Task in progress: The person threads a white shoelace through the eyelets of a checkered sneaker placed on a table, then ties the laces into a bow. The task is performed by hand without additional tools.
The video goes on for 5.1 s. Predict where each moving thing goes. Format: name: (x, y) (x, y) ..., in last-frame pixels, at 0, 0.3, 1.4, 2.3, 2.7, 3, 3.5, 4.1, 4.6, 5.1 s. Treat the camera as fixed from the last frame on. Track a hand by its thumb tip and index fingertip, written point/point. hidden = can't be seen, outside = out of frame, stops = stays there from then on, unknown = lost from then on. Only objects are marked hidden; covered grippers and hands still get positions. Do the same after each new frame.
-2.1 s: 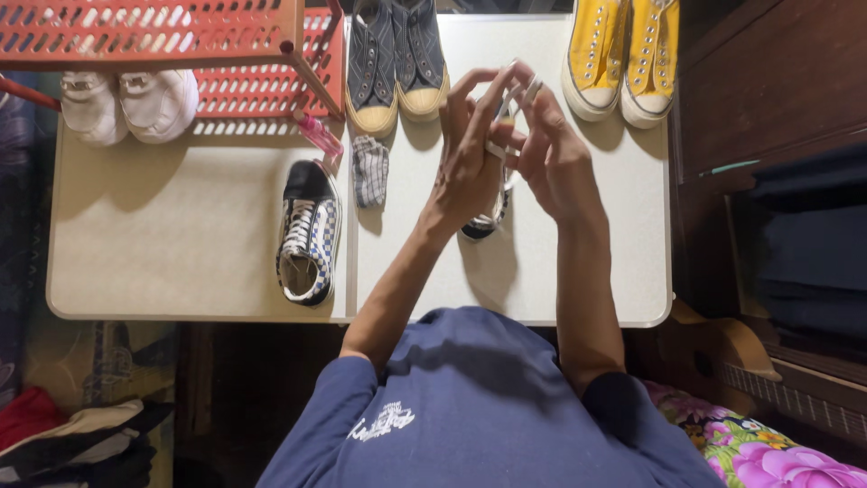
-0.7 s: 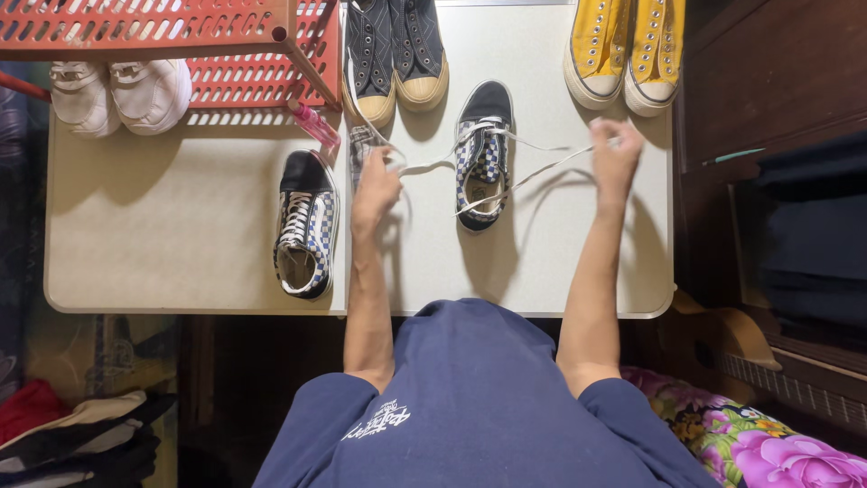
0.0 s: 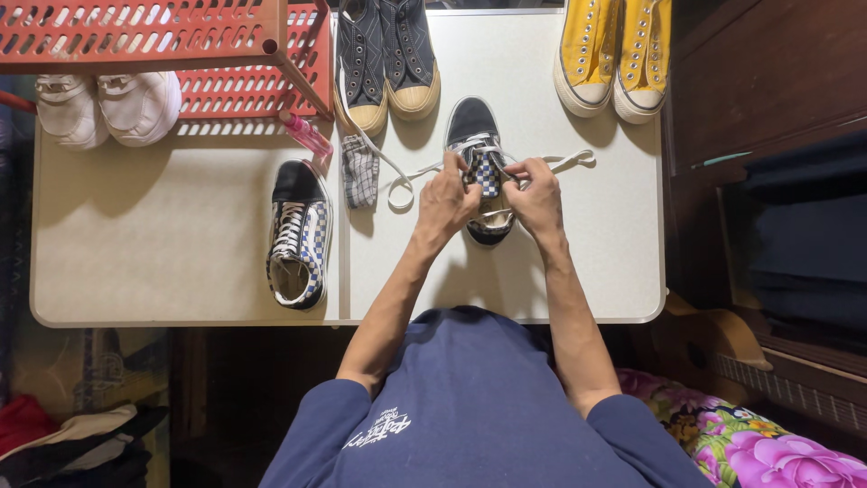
black checkered sneaker: (482, 172) (481, 179) (478, 188) (483, 195) (483, 196) stops
white shoelace: (480, 149) (481, 153) (483, 157) (487, 163) (491, 167) (494, 166) (498, 164) (501, 158) (499, 142) (499, 129)
left hand: (474, 182)/(459, 165) (483, 176)/(465, 159) (476, 194)/(458, 177) (480, 200)/(461, 182) (479, 202)/(459, 187) (486, 201)/(464, 187) (483, 169)/(481, 156) (476, 144)/(512, 157) (471, 136)/(500, 132) (500, 144)/(494, 118)
right hand: (510, 183)/(509, 169) (486, 173)/(498, 139) (529, 174)/(524, 153) (503, 162)/(503, 160) (513, 173)/(509, 170) (514, 170)/(522, 168) (514, 165)/(518, 155) (514, 154)/(515, 140) (514, 158)/(514, 142) (517, 152)/(519, 136)

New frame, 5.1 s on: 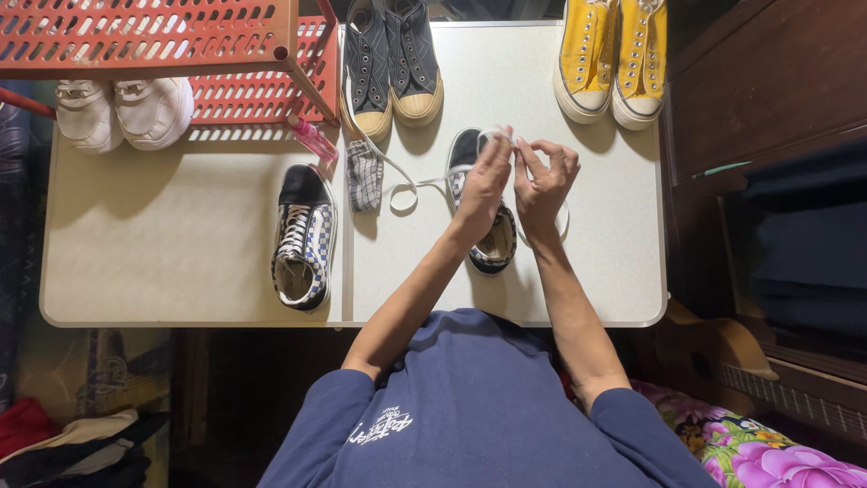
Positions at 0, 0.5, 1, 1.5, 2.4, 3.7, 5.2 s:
white shoelace: (499, 134) (501, 133) (499, 127) (498, 124) (489, 133) (483, 140) (495, 170)
left hand: (499, 148)/(494, 124) (495, 133)/(493, 102) (488, 123)/(473, 91) (494, 121)/(458, 74) (476, 111)/(413, 61) (462, 115)/(441, 51) (487, 172)/(465, 131)
right hand: (517, 156)/(519, 141) (515, 153)/(518, 140) (511, 155)/(515, 143) (511, 151)/(516, 140) (503, 157)/(507, 147) (504, 159)/(509, 156) (494, 164)/(504, 155)

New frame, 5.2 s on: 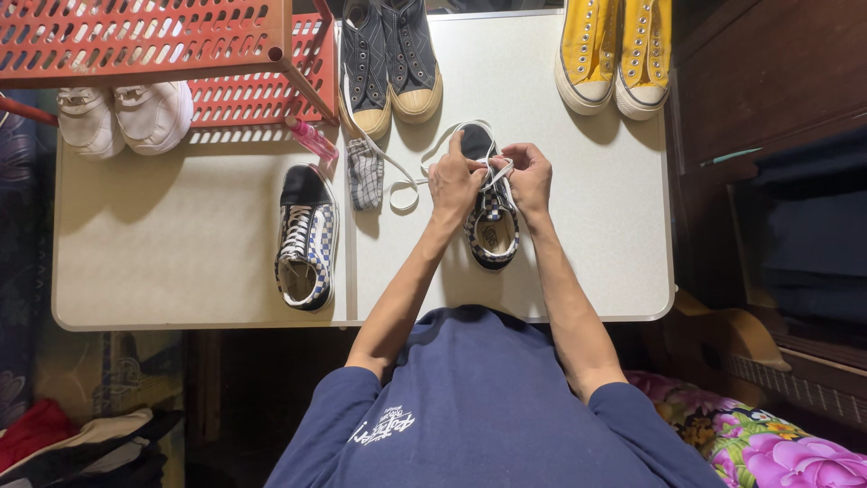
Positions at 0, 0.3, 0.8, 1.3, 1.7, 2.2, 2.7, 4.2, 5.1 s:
white shoelace: (493, 167) (497, 165) (506, 161) (517, 160) (516, 165) (507, 160) (499, 153) (483, 162) (493, 156)
left hand: (485, 169)/(462, 128) (486, 172)/(471, 139) (483, 172)/(471, 136) (481, 174)/(469, 134) (483, 175)/(467, 135) (486, 173)/(445, 131) (487, 175)/(448, 133) (483, 174)/(443, 128) (484, 171)/(465, 135)
right hand: (492, 160)/(502, 151) (494, 160)/(500, 148) (550, 143)/(544, 139) (619, 134)/(623, 127) (610, 134)/(614, 131) (567, 114)/(557, 89) (548, 47)/(545, 35) (486, 160)/(481, 156) (512, 143)/(516, 142)

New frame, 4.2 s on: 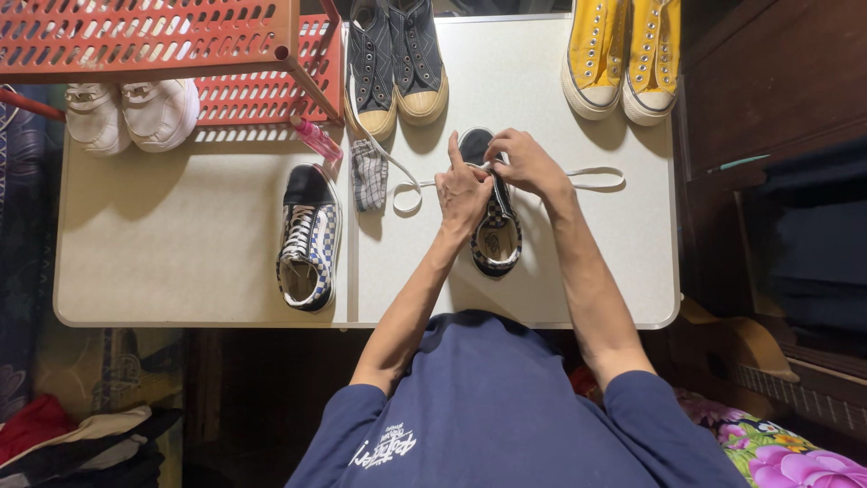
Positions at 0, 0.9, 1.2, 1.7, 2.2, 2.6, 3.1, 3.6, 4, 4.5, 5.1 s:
white shoelace: (490, 167) (500, 161) (504, 160) (507, 170) (504, 176) (486, 181) (515, 172) (503, 174) (482, 182) (516, 165) (493, 172)
left hand: (490, 179)/(451, 133) (492, 176)/(473, 140) (492, 173)/(472, 136) (486, 169)/(476, 128) (482, 179)/(460, 156) (402, 216)/(377, 200) (504, 181)/(498, 174) (477, 183)/(468, 170) (422, 214)/(412, 203) (507, 173)/(500, 171) (464, 173)/(456, 182)
right hand: (494, 165)/(488, 161) (520, 148)/(524, 148) (511, 163)/(527, 148) (505, 195)/(510, 181) (527, 188)/(530, 184) (537, 191)/(540, 186) (518, 199)/(531, 187) (534, 196)/(542, 190) (528, 195)/(537, 189) (536, 166)/(536, 151) (532, 185)/(541, 180)

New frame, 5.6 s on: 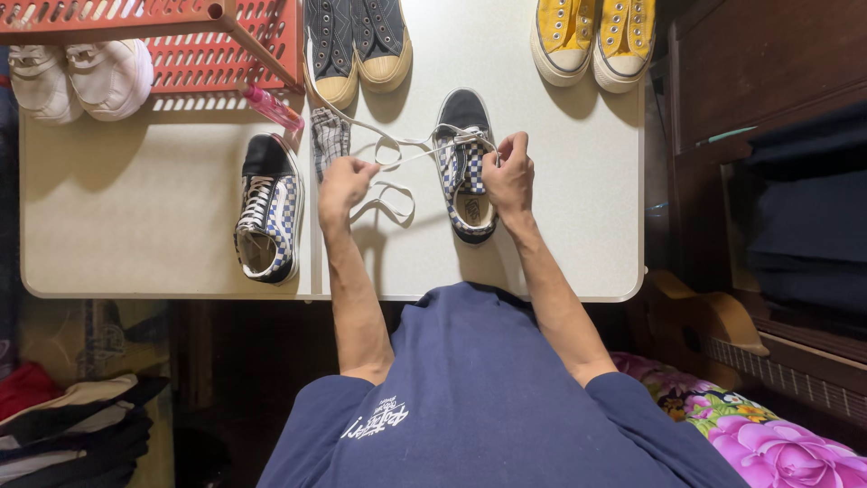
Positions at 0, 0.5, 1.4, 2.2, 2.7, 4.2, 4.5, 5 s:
white shoelace: (436, 149) (468, 134) (475, 133) (478, 130) (477, 134) (480, 131) (492, 137) (469, 137)
left hand: (377, 167)/(369, 173) (449, 139)/(461, 121) (474, 127)/(477, 121) (473, 136)/(475, 110) (471, 144)/(463, 133) (438, 119)/(442, 105) (457, 135)/(464, 120) (449, 149)/(444, 136)
right hand: (496, 152)/(504, 147) (480, 137)/(478, 130) (487, 131)/(487, 119) (492, 126)/(488, 108) (476, 165)/(497, 135) (618, 94)/(597, 92) (588, 134)/(586, 140) (474, 151)/(491, 120)

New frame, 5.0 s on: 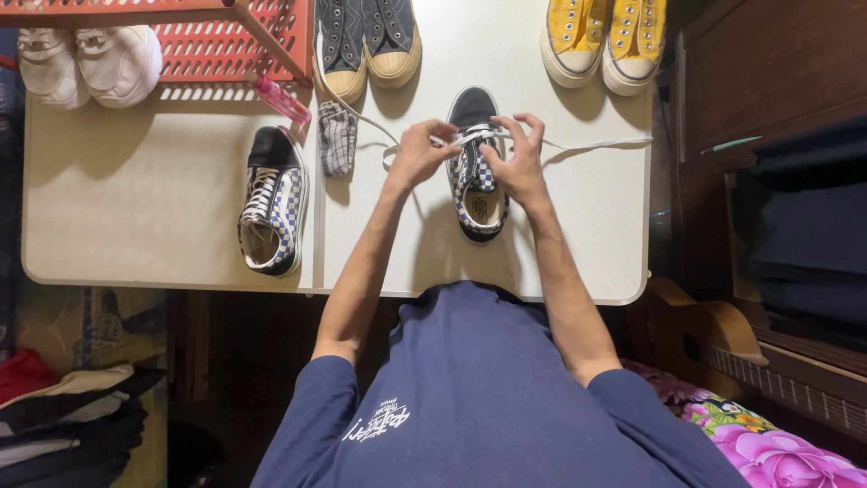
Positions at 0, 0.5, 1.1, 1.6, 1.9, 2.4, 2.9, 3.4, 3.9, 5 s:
black checkered sneaker: (478, 165) (485, 163) (495, 167) stops
white shoelace: (477, 136) (468, 127) (473, 131) (486, 115) (470, 125) (461, 122) (451, 126) (433, 124) (446, 124) (483, 141)
left hand: (456, 147)/(451, 134) (421, 121)/(420, 128) (433, 138)/(443, 136) (462, 91)/(466, 80) (463, 89)/(466, 78) (449, 84)/(451, 63) (434, 94)/(433, 51) (360, 63)/(364, 29) (315, 73)/(316, 37) (473, 129)/(475, 128)
right hand: (482, 150)/(500, 120) (508, 151)/(512, 124) (497, 145)/(505, 124) (458, 158)/(456, 150) (465, 149)/(481, 121) (465, 152)/(461, 142) (463, 155)/(456, 148) (469, 167)/(461, 163) (499, 155)/(489, 154) (504, 144)/(495, 136)

